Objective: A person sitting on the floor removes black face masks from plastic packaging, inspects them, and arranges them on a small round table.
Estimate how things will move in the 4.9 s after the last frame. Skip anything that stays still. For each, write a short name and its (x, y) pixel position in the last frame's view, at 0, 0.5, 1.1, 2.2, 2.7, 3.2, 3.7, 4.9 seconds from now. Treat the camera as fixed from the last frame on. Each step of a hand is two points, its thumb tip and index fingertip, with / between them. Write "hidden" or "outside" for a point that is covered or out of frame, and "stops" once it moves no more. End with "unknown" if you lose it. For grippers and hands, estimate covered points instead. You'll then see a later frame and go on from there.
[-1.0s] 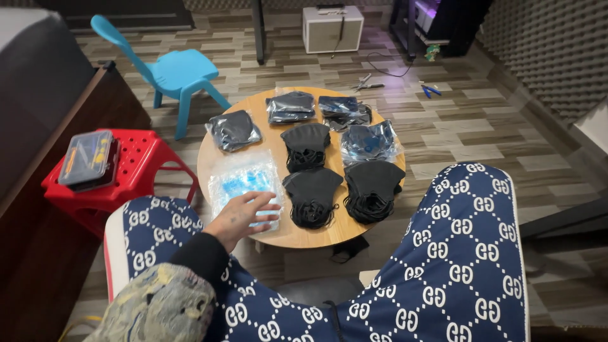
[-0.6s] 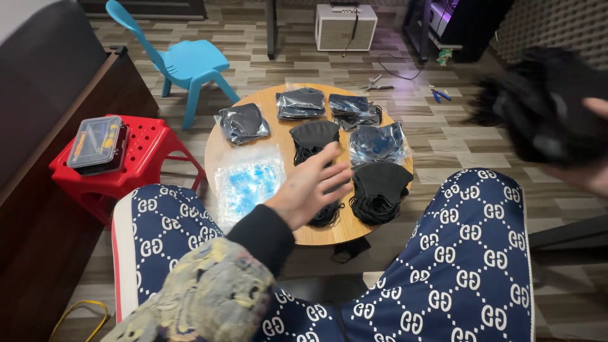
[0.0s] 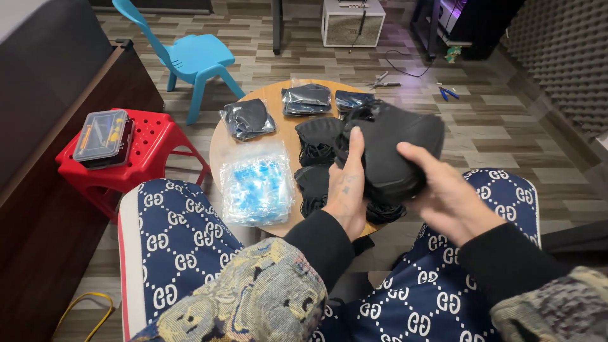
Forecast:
thick stack of black face masks: (391, 152) (374, 174) (328, 209) (298, 178) stops
black face mask: (388, 179) (388, 179) (388, 179) (388, 179) (388, 179) (388, 179) (389, 176) (312, 212)
left hand: (361, 125)/(348, 154) (323, 141)/(300, 167) (352, 210)/(334, 204) (307, 195)/(290, 190) (290, 198)/(294, 205) (290, 200)/(292, 205) (290, 198)/(293, 204) (311, 188)/(315, 191)
right hand: (400, 137)/(406, 150) (375, 159)/(395, 160) (346, 195)/(336, 174) (341, 160)/(347, 141) (390, 178)/(392, 175) (398, 180)/(420, 163) (411, 175)/(425, 167) (350, 195)/(348, 193)

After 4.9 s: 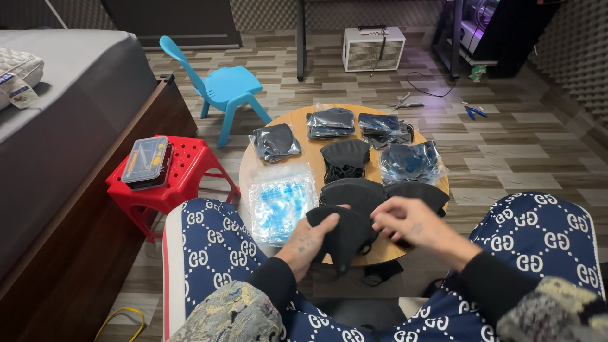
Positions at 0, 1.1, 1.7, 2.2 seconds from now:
black face mask: (421, 195) (414, 194) (417, 202) (342, 229)
left hand: (343, 211)/(345, 213) (325, 221)/(332, 223) (317, 212)/(329, 216) (321, 196)/(332, 209)
right hand: (379, 217)/(377, 214) (441, 196)/(446, 190) (450, 189)/(440, 190) (369, 221)/(368, 215)

